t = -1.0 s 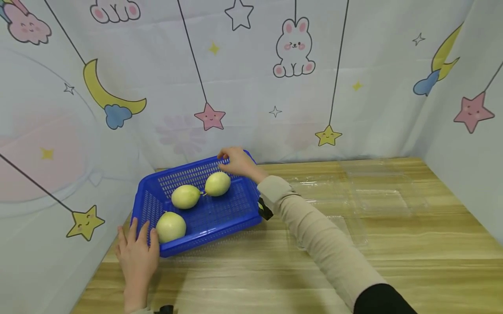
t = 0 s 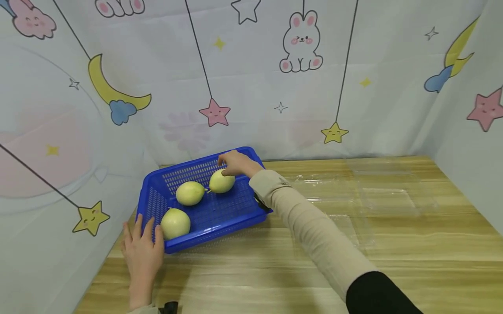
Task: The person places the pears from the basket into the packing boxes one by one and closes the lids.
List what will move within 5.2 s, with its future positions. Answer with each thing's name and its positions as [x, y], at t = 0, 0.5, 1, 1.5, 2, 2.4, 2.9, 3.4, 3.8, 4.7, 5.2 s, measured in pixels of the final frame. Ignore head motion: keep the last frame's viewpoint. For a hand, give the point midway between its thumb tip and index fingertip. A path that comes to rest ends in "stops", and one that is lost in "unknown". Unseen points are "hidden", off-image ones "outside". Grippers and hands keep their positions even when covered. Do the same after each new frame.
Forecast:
right hand: [217, 169] [214, 172] [215, 173] [216, 174] [214, 175] [215, 174] [214, 175] [216, 179] stops

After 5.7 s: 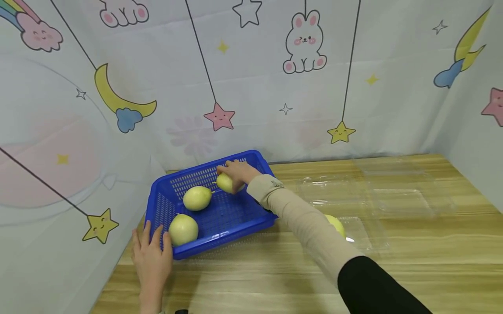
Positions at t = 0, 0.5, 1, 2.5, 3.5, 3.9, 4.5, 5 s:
yellow-green pear: [227, 182] [228, 178] [224, 182] [240, 185] [258, 184] [268, 187] [283, 194] [296, 199]
right hand: [222, 183] [223, 180] [221, 185] [236, 188] [254, 187] [264, 189] [279, 195] [291, 200]

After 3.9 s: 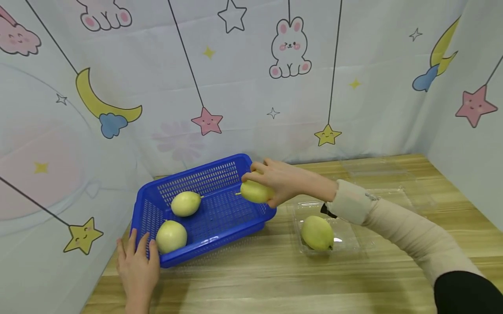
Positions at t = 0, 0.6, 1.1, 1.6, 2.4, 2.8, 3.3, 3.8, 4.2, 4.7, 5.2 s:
yellow-green pear: [256, 190] [271, 198] [284, 201] [298, 202] [313, 206] [323, 210] [334, 212] [339, 216] [340, 219] stops
right hand: [252, 192] [267, 198] [279, 202] [292, 204] [307, 207] [313, 211] [324, 212] [327, 216] [329, 218] stops

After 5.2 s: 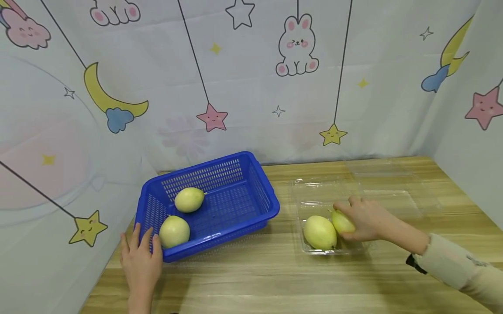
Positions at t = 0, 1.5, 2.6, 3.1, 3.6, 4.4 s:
right hand: [332, 220] [332, 221] [319, 214] [296, 209] [279, 203] [264, 197]

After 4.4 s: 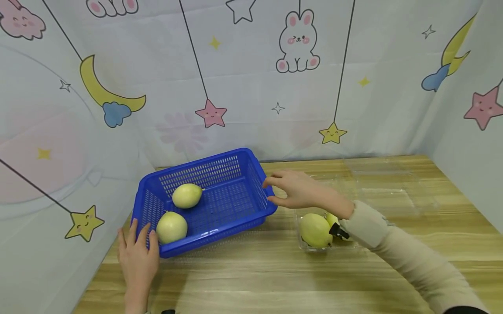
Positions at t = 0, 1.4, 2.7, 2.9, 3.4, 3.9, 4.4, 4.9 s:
right hand: [262, 194] [233, 205] [210, 217] [206, 219] [197, 221] [189, 223] [182, 224] [174, 224]

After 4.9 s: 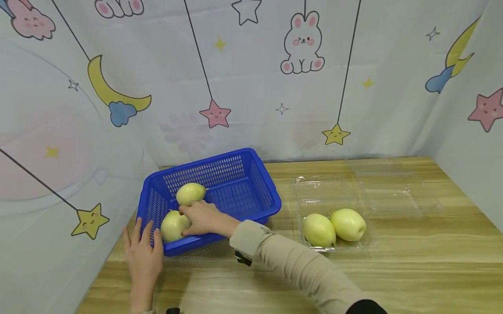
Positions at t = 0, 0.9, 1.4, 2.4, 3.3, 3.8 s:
yellow-green pear: [175, 226] [174, 227] [175, 227] [185, 226] [198, 221] [205, 219]
right hand: [179, 223] [172, 227] [172, 227] [174, 228] [190, 222] [197, 220]

